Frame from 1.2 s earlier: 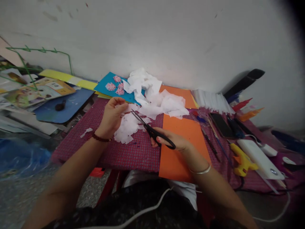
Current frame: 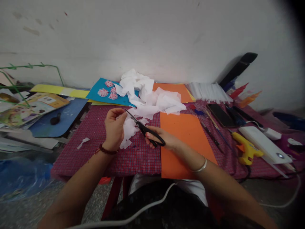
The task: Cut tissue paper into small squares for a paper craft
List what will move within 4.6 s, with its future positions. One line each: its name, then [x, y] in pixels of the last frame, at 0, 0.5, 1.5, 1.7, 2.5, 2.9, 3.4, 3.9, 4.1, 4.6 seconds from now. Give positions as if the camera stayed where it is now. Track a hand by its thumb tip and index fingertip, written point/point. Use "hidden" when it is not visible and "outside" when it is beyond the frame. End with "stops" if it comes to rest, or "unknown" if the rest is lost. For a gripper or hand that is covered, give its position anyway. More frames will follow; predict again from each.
thin white tissue strip: [128, 114] [129, 116] [131, 115] [130, 115] [129, 116] [117, 108] [128, 118] [120, 111] [125, 117] [128, 116]
left hand: [128, 114]/[122, 112] [130, 114]/[124, 113] [130, 114]/[125, 113] [131, 114]/[125, 114] [130, 119]/[126, 120] [119, 112]/[116, 114] [130, 119]/[126, 121] [122, 112]/[119, 113] [127, 116]/[124, 118] [129, 118]/[125, 121]

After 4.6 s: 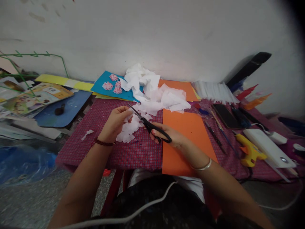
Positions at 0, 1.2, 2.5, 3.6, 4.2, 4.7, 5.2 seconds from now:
black-handled scissors: [149, 125] [148, 126] [149, 126] [172, 107] [215, 90] [232, 91] [230, 91]
thin white tissue strip: [133, 111] [132, 110] [132, 113] [123, 106] hidden hidden hidden
left hand: [134, 112]/[129, 115] [132, 113]/[128, 116] [132, 114]/[129, 116] [125, 111]/[125, 108] [149, 102]/[150, 99] [175, 105]/[175, 104] [184, 99]/[187, 100]
right hand: [150, 131]/[148, 132] [150, 132]/[149, 133] [149, 133]/[150, 132] [187, 116]/[162, 118] [223, 96]/[195, 97] [230, 95]/[217, 98] [228, 96]/[215, 96]

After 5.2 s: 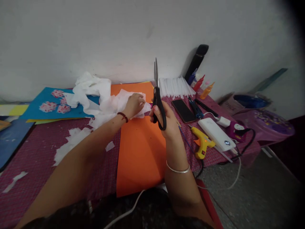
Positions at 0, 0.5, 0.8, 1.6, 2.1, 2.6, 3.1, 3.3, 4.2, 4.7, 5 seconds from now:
black-handled scissors: [158, 97] [171, 92] [169, 92] [110, 135] [106, 140] [105, 142] [100, 144] [99, 145] [103, 141] stops
white tissue strip: hidden hidden hidden [57, 118] [83, 125] [86, 129] [80, 132] [79, 133] [81, 136] [77, 133] [74, 130]
left hand: [141, 103]/[144, 104] [139, 105]/[142, 101] [143, 102]/[144, 104] [61, 120]/[54, 123] [77, 131]/[75, 123] [81, 132]/[78, 124] [73, 129]/[77, 133] [78, 135]/[78, 137] [78, 138]/[80, 138] [68, 157]/[75, 149] [67, 164]/[68, 164]
right hand: [152, 105]/[151, 103] [164, 101]/[159, 97] [163, 101]/[159, 101] [109, 149]/[105, 132] [102, 153]/[100, 141] [101, 153]/[100, 141] [100, 151]/[105, 148] [99, 152]/[103, 148] [100, 152]/[103, 142] [102, 157]/[102, 143] [102, 156]/[104, 144]

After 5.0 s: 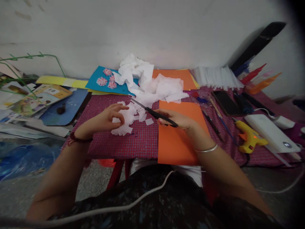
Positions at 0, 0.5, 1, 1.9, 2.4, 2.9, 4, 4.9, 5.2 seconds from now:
white tissue strip: [129, 99] [127, 94] [132, 101] [126, 98] [132, 104] hidden [131, 106] [126, 98] [133, 104]
left hand: [122, 125]/[122, 125] [127, 94]/[123, 94] [131, 100]/[127, 101] [126, 101]/[123, 102] [132, 108]/[131, 108] unknown

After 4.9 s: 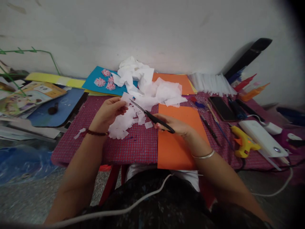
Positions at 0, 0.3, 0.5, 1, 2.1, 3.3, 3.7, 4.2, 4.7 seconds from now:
black-handled scissors: [152, 118] [152, 119] [152, 119] [151, 117] [152, 119] [151, 120] [173, 99] [220, 113] [204, 121]
white tissue strip: [126, 100] [134, 107] [133, 108] [129, 104] [128, 102] [133, 108] hidden hidden hidden
left hand: [127, 104]/[125, 105] [133, 109]/[130, 111] [132, 111]/[129, 113] [129, 106]/[128, 105] [130, 106]/[126, 110] [133, 111]/[135, 103] [126, 107]/[128, 103] [170, 95]/[172, 98] [179, 98]/[182, 98]
right hand: [155, 126]/[149, 121] [152, 127]/[147, 121] [154, 126]/[149, 122] [162, 119]/[149, 123] [158, 129]/[150, 123] [160, 124]/[151, 128] [188, 108]/[168, 110] [221, 123]/[206, 116] [206, 126]/[197, 126]

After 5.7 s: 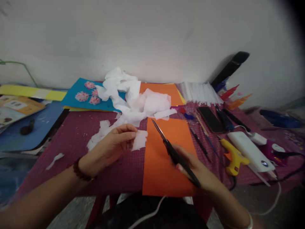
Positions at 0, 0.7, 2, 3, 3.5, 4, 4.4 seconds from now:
black-handled scissors: [172, 151] [172, 151] [151, 153] [148, 155] [148, 151] [150, 157] [148, 157]
wide white tissue strip: [139, 139] [135, 146] [117, 150] [118, 150] stops
left hand: [138, 133]/[135, 131] [130, 158]/[136, 160] [121, 140]/[122, 146] [125, 144]/[122, 148] [120, 149]/[117, 150] [121, 149]/[119, 151] [123, 150]/[121, 152]
right hand: [174, 164]/[164, 146] [172, 162]/[168, 148] [159, 164]/[152, 161] [150, 168]/[145, 157] [150, 160]/[147, 154] [154, 169]/[147, 159] [151, 170]/[144, 157]

